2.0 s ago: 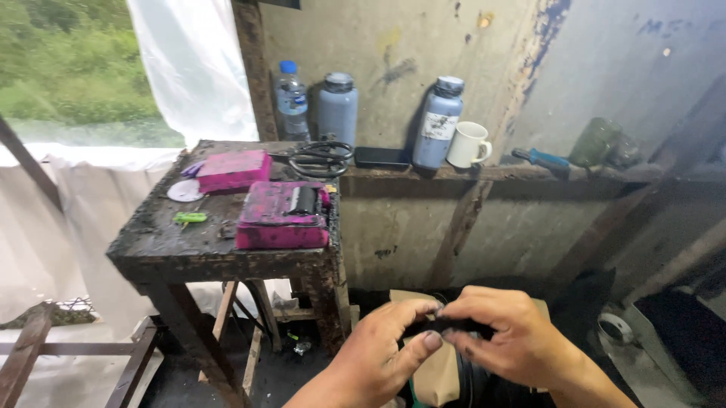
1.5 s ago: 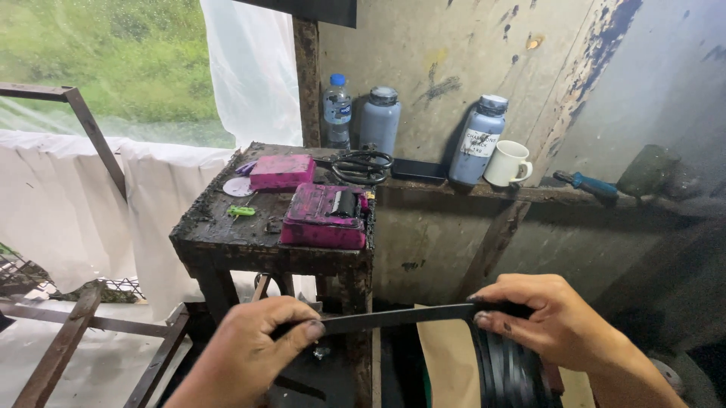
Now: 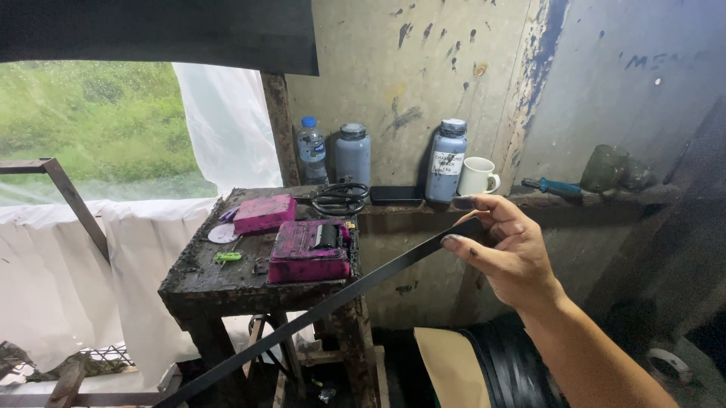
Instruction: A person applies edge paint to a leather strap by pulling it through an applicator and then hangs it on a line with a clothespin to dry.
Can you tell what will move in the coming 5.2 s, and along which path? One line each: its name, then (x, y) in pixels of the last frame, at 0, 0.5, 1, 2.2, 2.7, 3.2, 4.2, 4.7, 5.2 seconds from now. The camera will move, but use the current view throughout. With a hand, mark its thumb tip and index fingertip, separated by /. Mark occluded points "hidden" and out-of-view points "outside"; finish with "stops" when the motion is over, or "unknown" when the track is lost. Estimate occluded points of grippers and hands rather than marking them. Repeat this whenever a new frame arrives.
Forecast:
black leather strap: (312, 315) (300, 333) (363, 320) (199, 260) (146, 181) (161, 151) (169, 166) (163, 172) (158, 172)
right hand: (452, 240)/(460, 201) (428, 267)/(437, 247) (434, 260)/(444, 237) (421, 206)/(418, 181) (371, 222)/(374, 221) (345, 211)/(347, 203) (337, 226)/(339, 204) (332, 229)/(334, 211) (332, 231)/(334, 208)

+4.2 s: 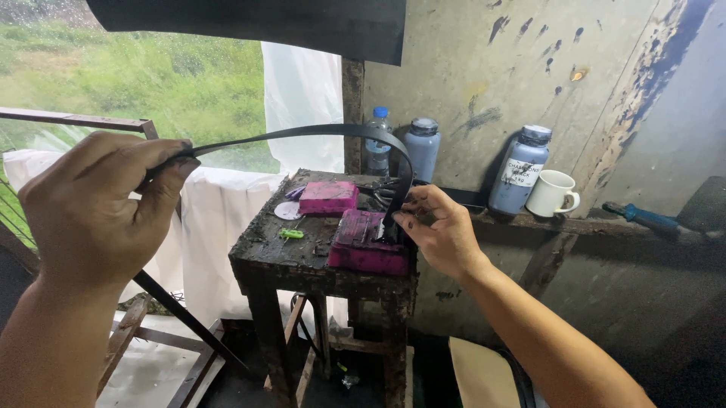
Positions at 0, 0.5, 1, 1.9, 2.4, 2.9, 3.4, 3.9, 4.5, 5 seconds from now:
black leather strap: (255, 138) (249, 143) (243, 143) (198, 155) (201, 190) (254, 219) (338, 210) (256, 222) (259, 223) (264, 224)
left hand: (185, 157)/(181, 145) (180, 162)/(173, 146) (168, 159)/(159, 143) (111, 173)/(107, 159) (136, 205)/(134, 195) (193, 240)/(193, 232) (348, 229)/(352, 202) (363, 222)/(368, 216) stops
right hand: (398, 220)/(404, 199) (393, 223)/(398, 204) (392, 225)/(397, 201) (383, 218)/(370, 197) (378, 218)/(365, 201) (383, 221)/(367, 214) (385, 223)/(368, 213) (393, 225)/(379, 218) (427, 228)/(412, 218) (467, 237)/(453, 227)

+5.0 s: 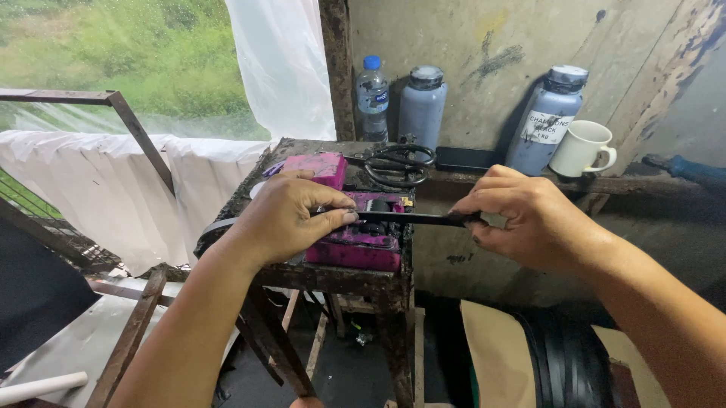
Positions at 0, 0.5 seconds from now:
black leather strap: (216, 227) (368, 218)
right hand: (472, 227)/(455, 214) (538, 238)/(524, 229)

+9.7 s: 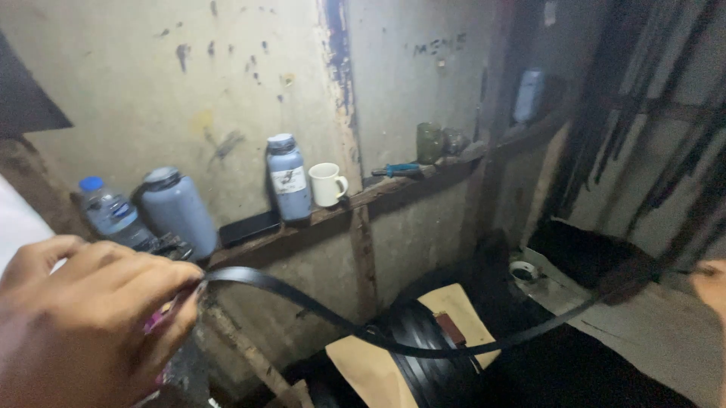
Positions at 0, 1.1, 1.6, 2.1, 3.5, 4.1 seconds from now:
black leather strap: (414, 351) (643, 56) outside outside outside outside
left hand: (195, 283)/(195, 282) outside/(553, 6) outside outside outside outside

